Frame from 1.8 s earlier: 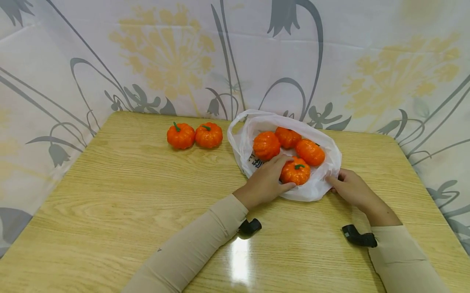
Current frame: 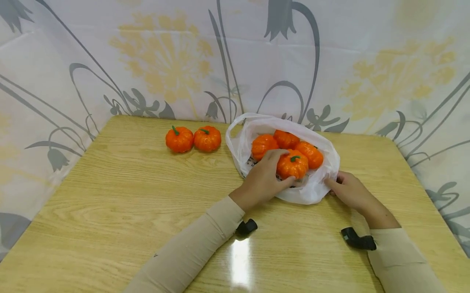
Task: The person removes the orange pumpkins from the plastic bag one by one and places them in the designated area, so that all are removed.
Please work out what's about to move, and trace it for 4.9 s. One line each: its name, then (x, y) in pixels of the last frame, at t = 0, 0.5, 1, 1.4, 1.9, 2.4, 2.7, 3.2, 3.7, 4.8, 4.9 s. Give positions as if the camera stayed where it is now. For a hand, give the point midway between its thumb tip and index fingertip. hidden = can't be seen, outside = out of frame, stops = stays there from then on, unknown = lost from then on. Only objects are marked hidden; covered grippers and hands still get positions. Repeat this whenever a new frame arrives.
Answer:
orange toy pumpkin: (293, 165) (293, 163) (289, 154) (280, 143) (269, 137) (261, 133) (257, 131) (251, 138) (230, 146) (213, 152) (213, 152)
left hand: (294, 166) (293, 162) (287, 151) (278, 141) (268, 133) (260, 130) (256, 128) (245, 137) (229, 146) (216, 151) (216, 151)

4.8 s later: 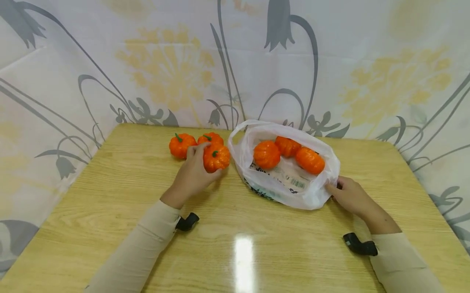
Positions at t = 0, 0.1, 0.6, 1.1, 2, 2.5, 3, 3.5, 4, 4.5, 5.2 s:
left hand: (218, 156) (218, 156) (215, 159) (214, 159) (216, 158) (216, 154) (226, 155) (239, 153) (254, 153) (265, 152) (275, 152)

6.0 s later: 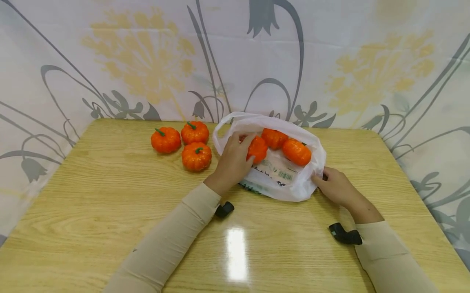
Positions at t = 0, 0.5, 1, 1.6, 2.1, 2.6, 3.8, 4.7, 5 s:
orange toy pumpkin: (256, 150) (259, 153) (260, 153) (261, 154) (262, 144) (253, 139) (186, 150) (162, 158) (163, 161)
left hand: (258, 145) (260, 150) (258, 150) (263, 149) (264, 143) (255, 139) (187, 154) (162, 162) (164, 163)

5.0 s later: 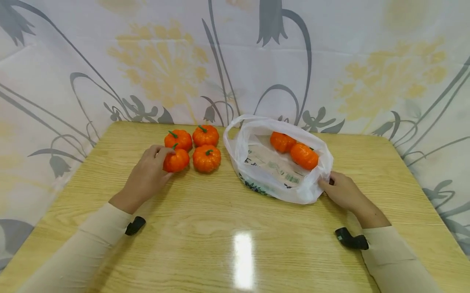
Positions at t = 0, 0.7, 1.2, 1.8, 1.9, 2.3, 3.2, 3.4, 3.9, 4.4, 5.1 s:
left hand: (176, 163) (180, 166) (178, 164) (187, 161) (194, 160) (216, 159) (265, 155) (274, 156) (294, 157) (307, 155) (312, 156)

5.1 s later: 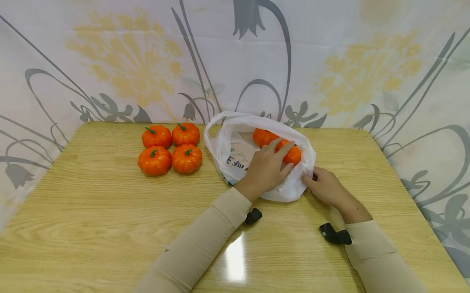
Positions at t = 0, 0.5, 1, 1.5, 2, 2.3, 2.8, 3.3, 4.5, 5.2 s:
orange toy pumpkin: (289, 153) (288, 154) (289, 156) (288, 156) (288, 157) (287, 157) (287, 159) (286, 158) (289, 147) (290, 143)
left hand: (295, 153) (291, 158) (288, 154) (287, 153) (284, 154) (284, 158) (283, 161) (285, 156) (288, 146) (290, 143)

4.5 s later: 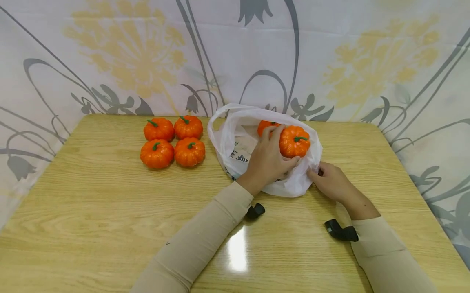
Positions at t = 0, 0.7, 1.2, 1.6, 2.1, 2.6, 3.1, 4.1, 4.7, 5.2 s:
orange toy pumpkin: (295, 142) (296, 138) (294, 132) (291, 127) (267, 130) (235, 128) (210, 127) (137, 111) (121, 122) (126, 131)
left hand: (294, 141) (296, 138) (294, 131) (291, 126) (267, 129) (237, 127) (210, 126) (137, 108) (122, 120) (127, 127)

